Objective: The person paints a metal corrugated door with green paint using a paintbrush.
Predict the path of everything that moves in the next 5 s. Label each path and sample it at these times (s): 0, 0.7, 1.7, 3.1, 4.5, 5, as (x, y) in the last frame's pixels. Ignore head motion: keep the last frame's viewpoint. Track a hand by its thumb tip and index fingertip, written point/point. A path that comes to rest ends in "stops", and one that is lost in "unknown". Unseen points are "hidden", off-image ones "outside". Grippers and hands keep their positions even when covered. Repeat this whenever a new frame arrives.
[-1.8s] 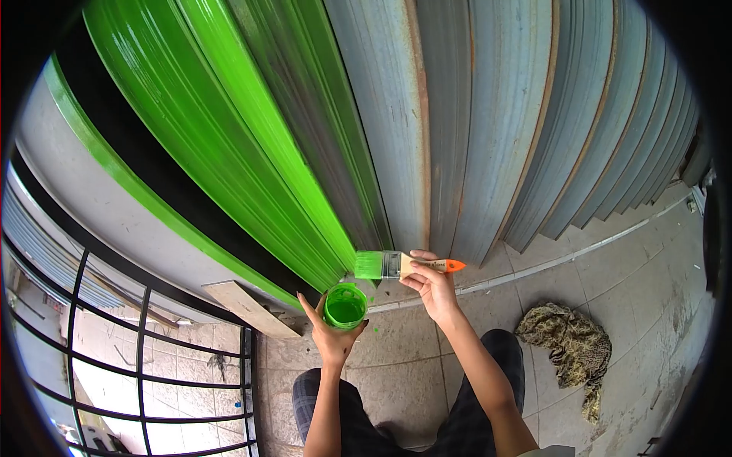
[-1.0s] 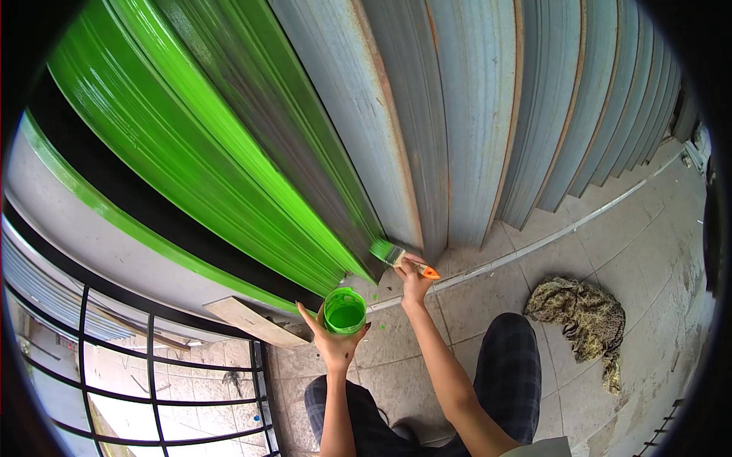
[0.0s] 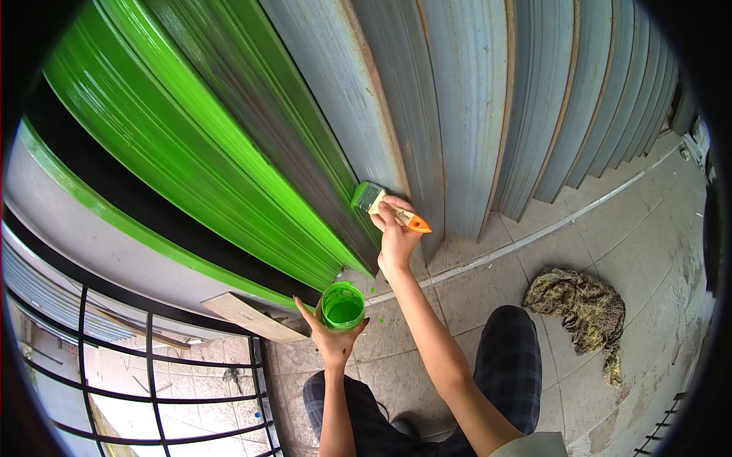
paintbrush with orange-tipped handle: (388, 207) (391, 227) (397, 243) (385, 217) (393, 238) (405, 266)
right hand: (383, 203)/(387, 199) (387, 224)/(392, 221) (397, 243)/(400, 240) (380, 221)/(381, 221) (390, 240)/(393, 239) (401, 261)/(402, 260)

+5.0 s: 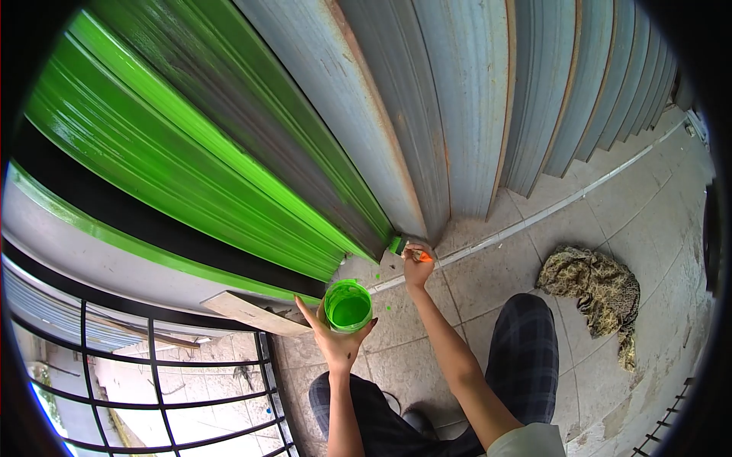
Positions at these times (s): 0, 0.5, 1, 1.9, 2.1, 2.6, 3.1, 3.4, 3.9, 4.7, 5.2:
paintbrush with orange-tipped handle: (411, 250) (394, 219) (376, 184) (380, 279) (376, 304) (396, 312) (389, 272) (382, 277) (420, 236) (409, 270) (404, 254)
small green paint cup: (348, 306) (346, 305) (346, 305) (346, 298) (359, 299) (371, 302) (361, 299) (354, 295) (343, 296) (346, 311) (348, 311)
left hand: (372, 319)/(292, 298) (373, 320)/(295, 296) (372, 320)/(294, 297) (368, 311)/(293, 284) (374, 313)/(312, 279) (381, 317)/(338, 279) (381, 312)/(313, 282) (377, 309)/(304, 284) (369, 308)/(291, 293) (374, 324)/(294, 305) (379, 325)/(297, 303)
right hand: (405, 244)/(407, 244) (394, 220)/(401, 218) (377, 189)/(387, 184) (384, 287)/(377, 273) (376, 310)/(363, 304) (390, 314)/(375, 315) (387, 272)/(386, 260) (382, 274)/(384, 266) (427, 235)/(426, 228) (409, 270)/(411, 267) (409, 255)/(411, 252)

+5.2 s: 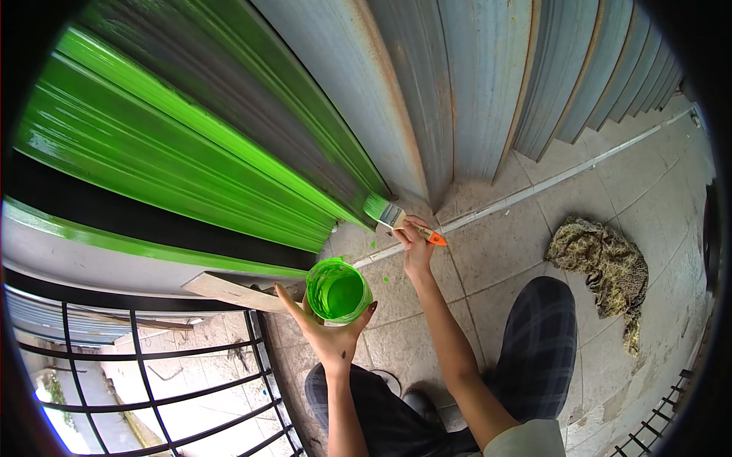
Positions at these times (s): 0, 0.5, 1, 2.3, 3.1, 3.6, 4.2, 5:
paintbrush with orange-tipped handle: (403, 221) (423, 232) (387, 248) (390, 253) (407, 228) (413, 222) (399, 207) (401, 219)
right hand: (409, 222)/(411, 218) (425, 234)/(428, 226) (389, 243)/(389, 218) (389, 253)/(385, 246) (409, 228)/(409, 222) (412, 219)/(414, 212) (401, 211)/(403, 202) (404, 221)/(405, 212)

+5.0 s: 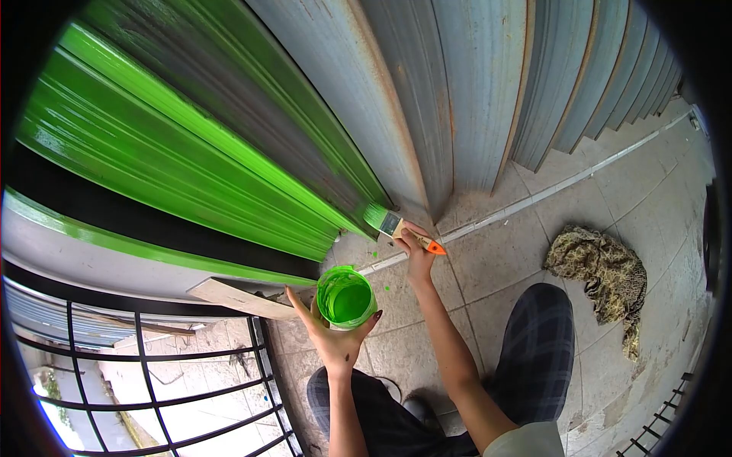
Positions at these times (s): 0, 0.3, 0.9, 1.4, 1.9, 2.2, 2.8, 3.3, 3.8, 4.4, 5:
paintbrush with orange-tipped handle: (401, 230) (407, 245) (408, 243) (406, 242) (403, 246) (405, 248) (409, 248) (404, 250) (401, 234) (399, 210) (409, 229)
right hand: (405, 231)/(406, 223) (406, 245)/(406, 239) (404, 244)/(405, 237) (406, 241)/(405, 235) (400, 245)/(400, 240) (404, 247)/(404, 242) (407, 247)/(409, 241) (403, 251)/(404, 245) (407, 238)/(408, 230) (404, 215)/(405, 205) (411, 228)/(411, 222)

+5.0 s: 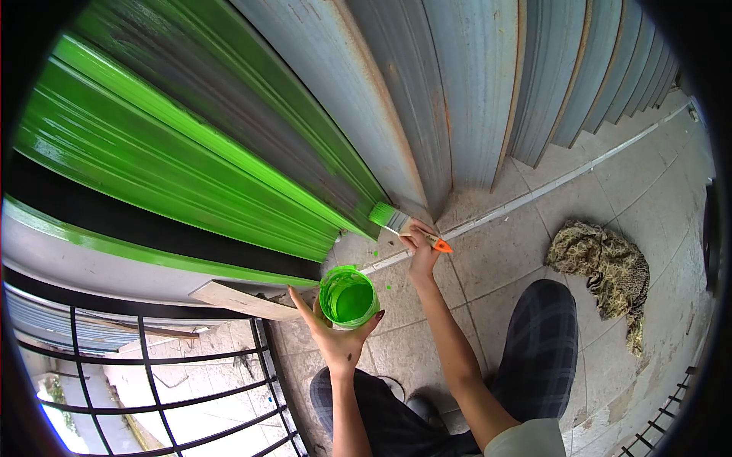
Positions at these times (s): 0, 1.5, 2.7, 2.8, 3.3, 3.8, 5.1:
paintbrush with orange-tipped handle: (408, 227) (396, 212) (356, 310) (363, 324) (339, 339) (326, 289) (398, 225)
small green paint cup: (349, 298) (243, 340) (348, 284) (351, 288) (306, 317) (303, 311) (324, 320)
left hand: (379, 315)/(293, 286) (295, 372)/(173, 306) (363, 302)/(303, 251) (361, 302)/(307, 248) (321, 327)/(267, 267) (325, 336)/(245, 276) (351, 339)/(269, 295)
right hand: (411, 227)/(410, 220) (393, 210)/(393, 203) (360, 316)/(338, 312) (365, 326)/(338, 322) (339, 338)/(315, 340) (321, 300)/(311, 288) (395, 222)/(394, 214)

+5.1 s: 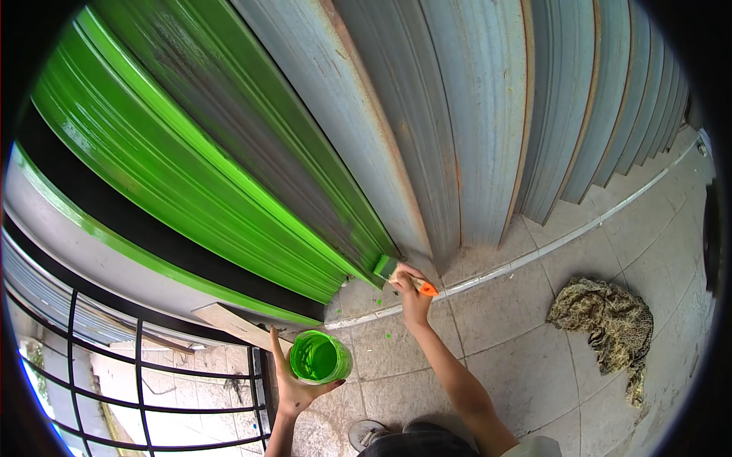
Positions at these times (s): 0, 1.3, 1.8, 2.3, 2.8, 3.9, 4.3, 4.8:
paintbrush with orange-tipped handle: (403, 276) (386, 259) (395, 276) (403, 293) (340, 328) (335, 348) (348, 340) (362, 330)
left hand: (342, 379)/(269, 327) (342, 381)/(269, 323) (340, 383)/(268, 326) (341, 384)/(271, 325) (334, 373)/(262, 324) (332, 370)/(264, 328) (340, 366)/(267, 327) (343, 363)/(267, 328)
right hand: (400, 274)/(400, 265) (381, 257)/(380, 245) (392, 275)/(390, 265) (400, 290)/(399, 282) (346, 335)/(333, 316) (329, 353)/(323, 345) (342, 341)/(342, 333) (372, 326)/(371, 318)

